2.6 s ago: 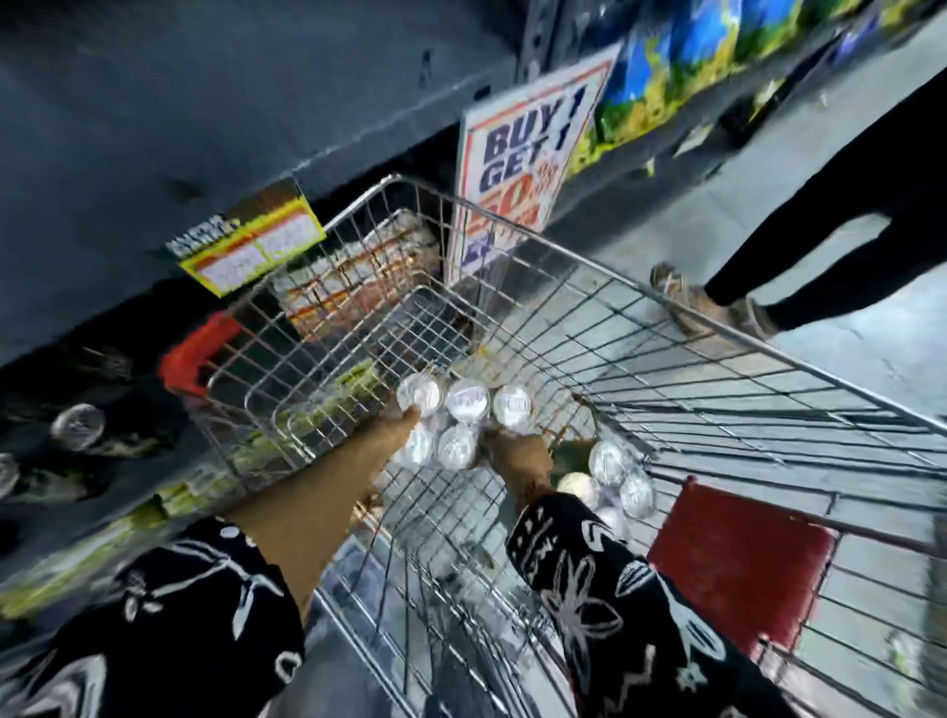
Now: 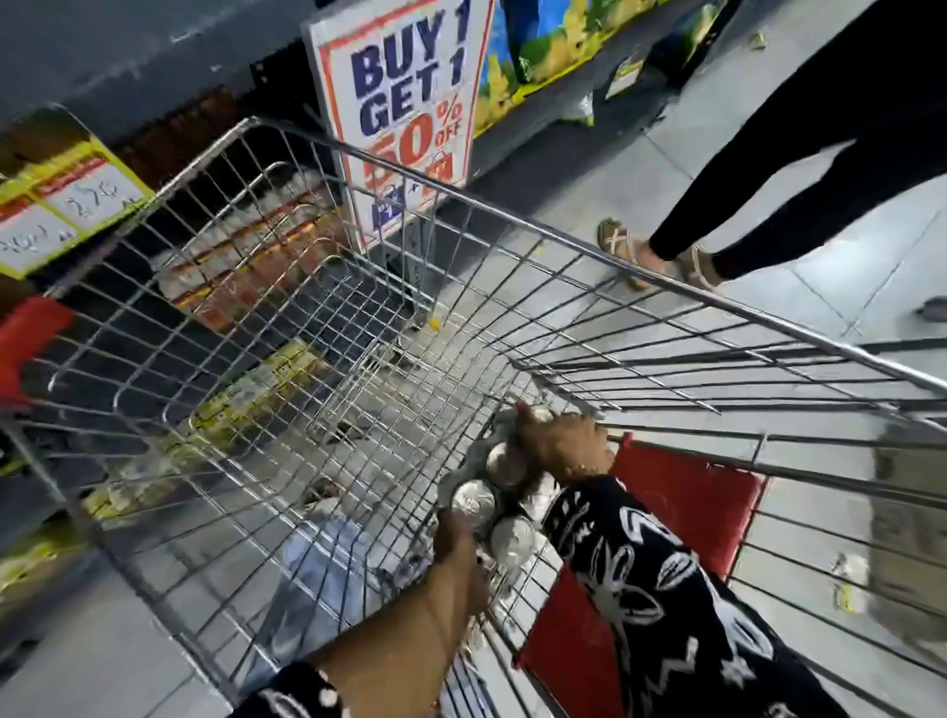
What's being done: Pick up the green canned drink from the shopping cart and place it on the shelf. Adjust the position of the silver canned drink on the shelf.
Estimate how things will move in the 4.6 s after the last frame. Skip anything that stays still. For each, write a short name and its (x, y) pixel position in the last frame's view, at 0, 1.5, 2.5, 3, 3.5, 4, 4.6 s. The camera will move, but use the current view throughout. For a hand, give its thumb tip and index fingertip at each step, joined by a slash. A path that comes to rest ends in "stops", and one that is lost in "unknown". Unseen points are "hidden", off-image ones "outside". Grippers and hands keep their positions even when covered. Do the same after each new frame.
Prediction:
six-pack of green cans: (503, 486) outside outside outside stops
left hand: (458, 485)/(496, 503) outside outside unknown
right hand: (530, 405)/(562, 428) outside outside outside unknown

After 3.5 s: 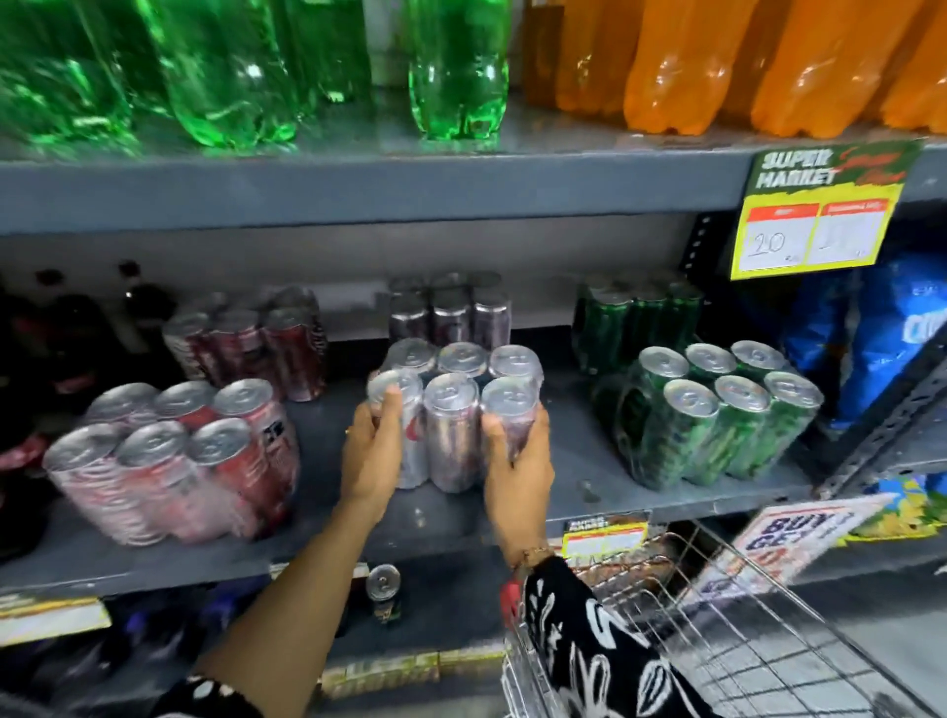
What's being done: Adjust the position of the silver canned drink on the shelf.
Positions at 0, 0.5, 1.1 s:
six-pack of silver cans: (453, 410) (469, 420) (473, 427)
left hand: (389, 389)/(401, 413) (418, 425)/(408, 458) (419, 427)/(411, 447)
right hand: (488, 417)/(515, 390) (518, 417)/(535, 392) (520, 426)/(537, 398)

